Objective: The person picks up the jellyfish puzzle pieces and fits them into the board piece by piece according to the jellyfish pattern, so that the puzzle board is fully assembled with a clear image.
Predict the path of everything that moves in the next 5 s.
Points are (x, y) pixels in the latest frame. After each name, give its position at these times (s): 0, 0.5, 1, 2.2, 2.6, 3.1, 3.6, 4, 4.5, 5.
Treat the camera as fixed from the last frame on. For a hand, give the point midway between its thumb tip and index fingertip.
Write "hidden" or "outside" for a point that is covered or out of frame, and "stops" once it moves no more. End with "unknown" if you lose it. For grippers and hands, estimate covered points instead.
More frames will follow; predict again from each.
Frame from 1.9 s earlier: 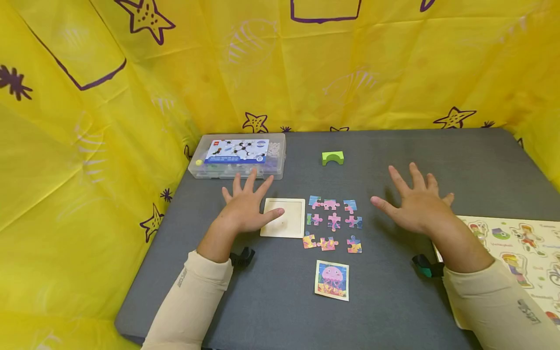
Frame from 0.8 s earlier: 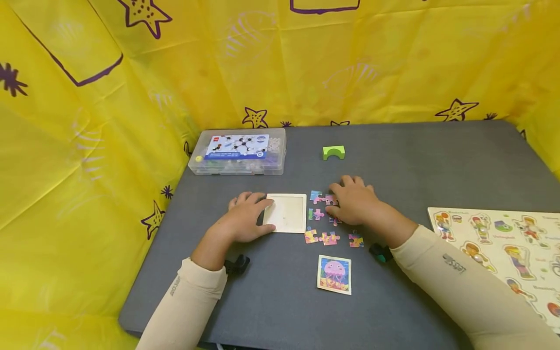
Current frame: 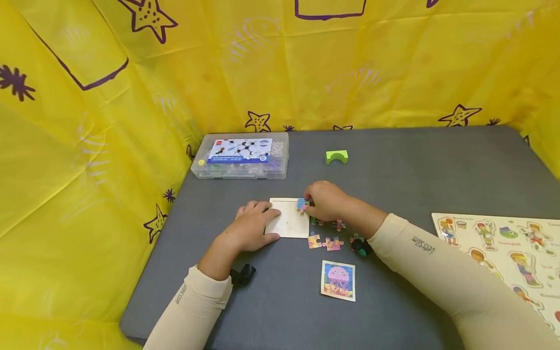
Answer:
blue corner puzzle piece: (302, 204) (280, 208) stops
pink jellyfish head puzzle piece: hidden hidden hidden (316, 199) (290, 207) stops
blue and pink corner puzzle piece: (355, 205) (355, 205) (355, 205) (355, 205) (355, 205) (355, 205) (355, 205) (355, 205) (355, 205) (342, 201)
left hand: (277, 226) (276, 224) (277, 223) (278, 223) (280, 224) (281, 222) (282, 223) (282, 222) (281, 217) (288, 221)
right hand: (304, 206) (282, 209) (311, 194) (318, 201) (293, 205) (290, 203) (292, 203) (320, 198) (353, 208) (343, 199)

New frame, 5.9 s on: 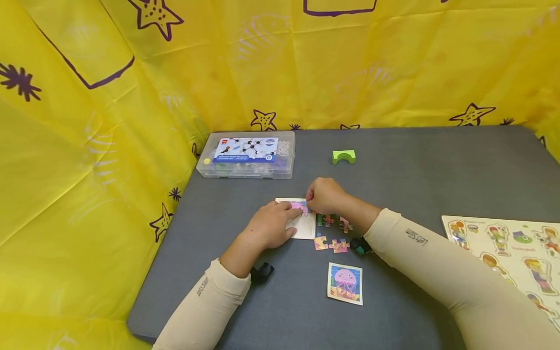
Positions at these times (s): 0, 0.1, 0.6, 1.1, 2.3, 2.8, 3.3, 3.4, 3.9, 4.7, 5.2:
green and pink edge puzzle piece: (324, 221) (324, 221) (324, 221) (324, 221) (284, 216) (283, 216) (286, 217) (286, 217) (286, 217) (286, 217) hidden
pink center puzzle piece: (345, 225) (345, 225) (345, 225) hidden hidden hidden hidden hidden (345, 222) (315, 211) (294, 214)
left hand: (296, 222) (296, 222) (297, 221) (296, 219) (278, 218) (276, 211) (284, 211) (288, 212) stops
right hand: (307, 206) (307, 206) (315, 207) (327, 224) (288, 217) (286, 212) (301, 213) (311, 216) (345, 223) (315, 208) (296, 214)

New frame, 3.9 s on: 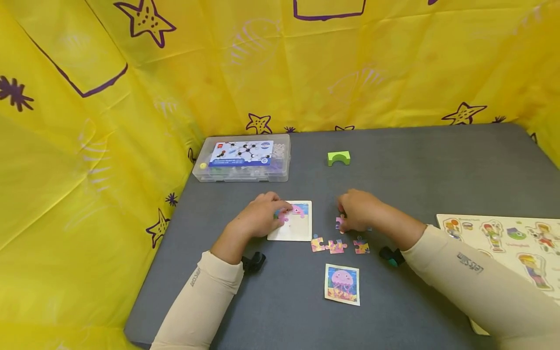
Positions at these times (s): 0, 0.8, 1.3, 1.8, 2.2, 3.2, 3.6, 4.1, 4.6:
pink center puzzle piece: (340, 223) (310, 213) (289, 216) stops
pink and blue edge puzzle piece: hidden (358, 225) hidden hidden hidden (359, 223) (326, 216) (300, 217) (301, 219)
right hand: (340, 224) (310, 210) (292, 216) (291, 210) (297, 207) (361, 226) (329, 217) (301, 219) (307, 214)

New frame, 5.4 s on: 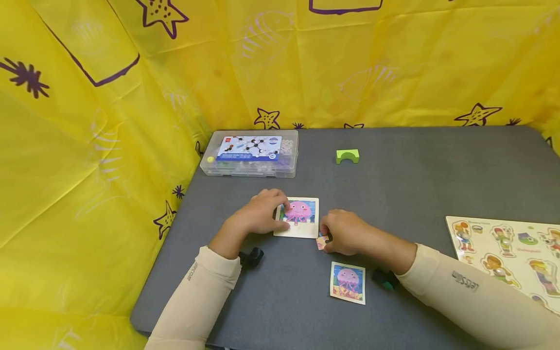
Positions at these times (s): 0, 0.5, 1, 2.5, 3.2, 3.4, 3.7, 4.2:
yellow and orange corner puzzle piece: (322, 243) (323, 242) (319, 239) (286, 227) stops
right hand: (325, 247) (326, 245) (322, 244) (289, 218) (300, 217) (317, 229) (336, 243) (334, 243)

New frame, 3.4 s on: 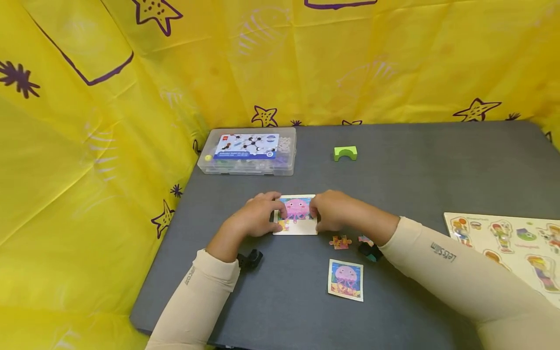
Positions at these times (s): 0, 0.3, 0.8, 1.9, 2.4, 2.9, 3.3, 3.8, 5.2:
orange and pink edge puzzle piece: (340, 242) (335, 243) (331, 238) (296, 224) (295, 225) (300, 225) (300, 225) (300, 225) hidden
blue and orange corner puzzle piece: (364, 240) (364, 240) (364, 240) (364, 240) (364, 240) (364, 240) (365, 242) (331, 225) (309, 225)
left hand: (280, 225) (281, 226) (287, 227) (287, 224) (286, 222) (302, 224) stops
right hand: (315, 227) (334, 241) (332, 241) (298, 219) (300, 217) (337, 224) (363, 242) (330, 224) (313, 208)

